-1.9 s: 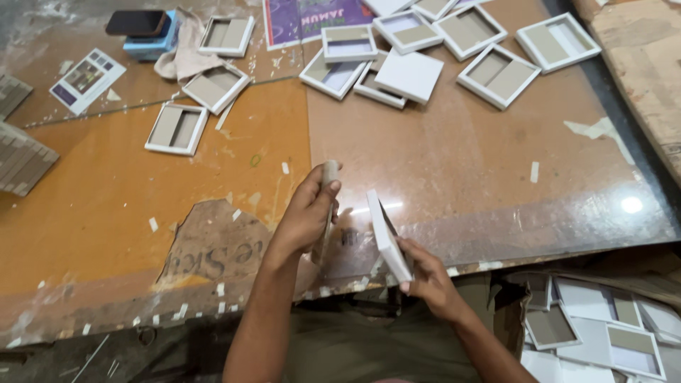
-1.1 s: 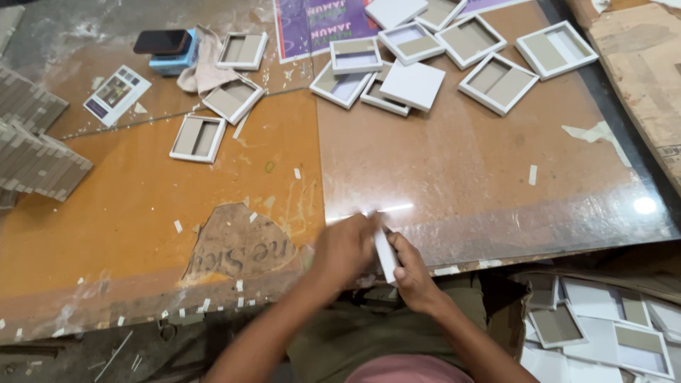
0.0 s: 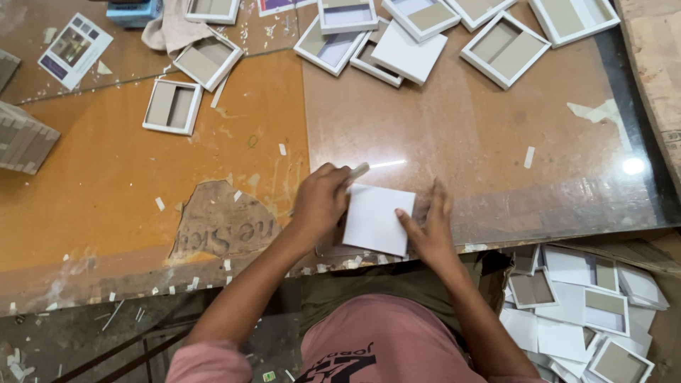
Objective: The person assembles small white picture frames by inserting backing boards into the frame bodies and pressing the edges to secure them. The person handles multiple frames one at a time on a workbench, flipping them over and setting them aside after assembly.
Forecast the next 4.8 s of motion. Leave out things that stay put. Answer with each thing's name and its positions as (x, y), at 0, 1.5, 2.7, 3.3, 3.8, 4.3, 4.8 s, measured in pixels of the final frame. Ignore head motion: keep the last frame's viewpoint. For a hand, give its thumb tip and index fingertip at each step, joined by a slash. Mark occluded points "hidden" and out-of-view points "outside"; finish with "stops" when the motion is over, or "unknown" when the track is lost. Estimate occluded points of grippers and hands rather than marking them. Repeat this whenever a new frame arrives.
grey flat pressing stick: (351, 178) hidden (321, 160) (327, 171) (351, 198) (332, 205) (293, 212)
white frame with grey and lilac interior: (420, 11) (420, 11) (362, 166) (336, 194) (330, 193) (311, 187) (323, 189)
left hand: (343, 185)/(349, 175) (378, 257)/(387, 255) (316, 175)/(318, 150) (329, 177)/(326, 156) (338, 205)/(341, 201) (325, 213)/(329, 189) (297, 212)/(292, 195)
right hand: (401, 211)/(439, 179) (387, 254)/(396, 198) (400, 174)/(383, 173) (374, 211)/(354, 210) (374, 213)/(346, 210) (333, 236)/(332, 207) (333, 224)/(333, 204)

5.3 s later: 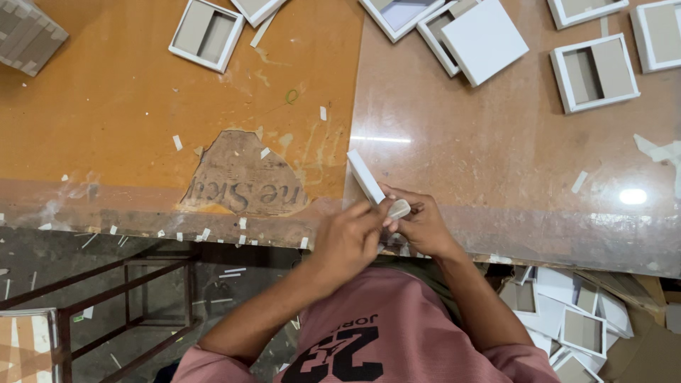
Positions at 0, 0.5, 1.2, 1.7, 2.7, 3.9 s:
grey flat pressing stick: (393, 212) (390, 188) (391, 175) (346, 109) (382, 132) (351, 236)
white frame with grey and lilac interior: (368, 183) (396, 176) (400, 170) (400, 202) (406, 182) (410, 183)
left hand: (369, 223)/(387, 195) (380, 200)/(389, 179) (381, 180)/(386, 165) (358, 118)/(356, 125) (375, 139)/(383, 125) (340, 236)/(355, 228)
right hand: (383, 223)/(374, 199) (397, 217)/(397, 185) (392, 218)/(397, 191) (403, 236)/(402, 192) (409, 215)/(466, 169) (407, 223)/(430, 176)

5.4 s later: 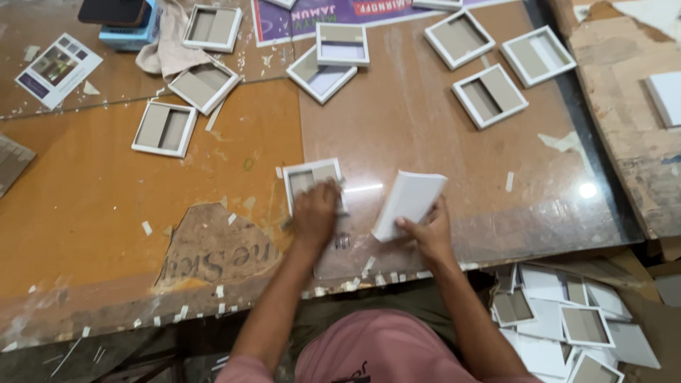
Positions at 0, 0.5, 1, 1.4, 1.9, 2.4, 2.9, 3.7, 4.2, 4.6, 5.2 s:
grey flat pressing stick: (317, 205) (385, 215) (393, 239) (341, 181) (379, 222) (379, 240) (338, 164) (338, 190) (327, 228) (329, 240) (327, 226)
white-backed frame with grey interior: (410, 205) (388, 216) (385, 215) (380, 221) (383, 218) (383, 229) (385, 220) (392, 215) (378, 215) (376, 223) (387, 225)
white frame with grey boards: (314, 188) (296, 164) stops
left hand: (332, 196)/(333, 182) (376, 221)/(382, 203) (382, 251)/(393, 228) (344, 184)/(351, 179) (371, 217)/(382, 207) (373, 249)/(379, 234) (342, 164)/(345, 159) (340, 194)/(342, 181) (341, 227)/(345, 206) (353, 241)/(353, 227) (351, 216)/(355, 201)
right hand: (397, 218)/(420, 189) (379, 234)/(383, 233) (392, 250)/(382, 236) (385, 261)/(376, 239) (392, 244)/(379, 223) (370, 265)/(380, 218) (380, 252)/(378, 220) (360, 241)/(365, 217) (364, 258)/(363, 205) (361, 233)/(363, 207) (372, 264)/(366, 225)

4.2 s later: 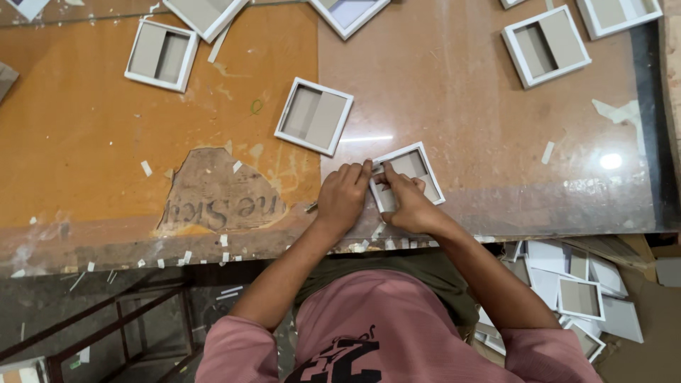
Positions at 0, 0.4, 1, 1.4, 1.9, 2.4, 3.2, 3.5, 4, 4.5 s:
grey flat pressing stick: (346, 187) (346, 200) (347, 185) (371, 274) (353, 173) (365, 244) (343, 198) (402, 215) (354, 179) (380, 193)
white-backed frame with grey interior: (406, 181) (405, 187) (415, 189) (427, 198) (408, 181) (397, 191) (401, 194) (384, 183) (393, 185) (415, 196)
left hand: (361, 187)/(367, 165) (372, 203)/(374, 188) (373, 177)/(380, 160) (367, 269)/(376, 263) (378, 170)/(388, 154) (364, 246)/(373, 234) (339, 200)/(354, 189) (379, 218)/(402, 199) (364, 179)/(362, 163) (380, 191)/(382, 178)
right hand: (382, 221)/(386, 165) (382, 195)/(386, 167) (390, 229)/(388, 187) (396, 211)/(398, 179) (376, 227)/(395, 211) (377, 247)/(390, 209) (385, 231)/(396, 226) (401, 213)/(383, 202) (400, 229)/(402, 209) (392, 197)/(396, 169)

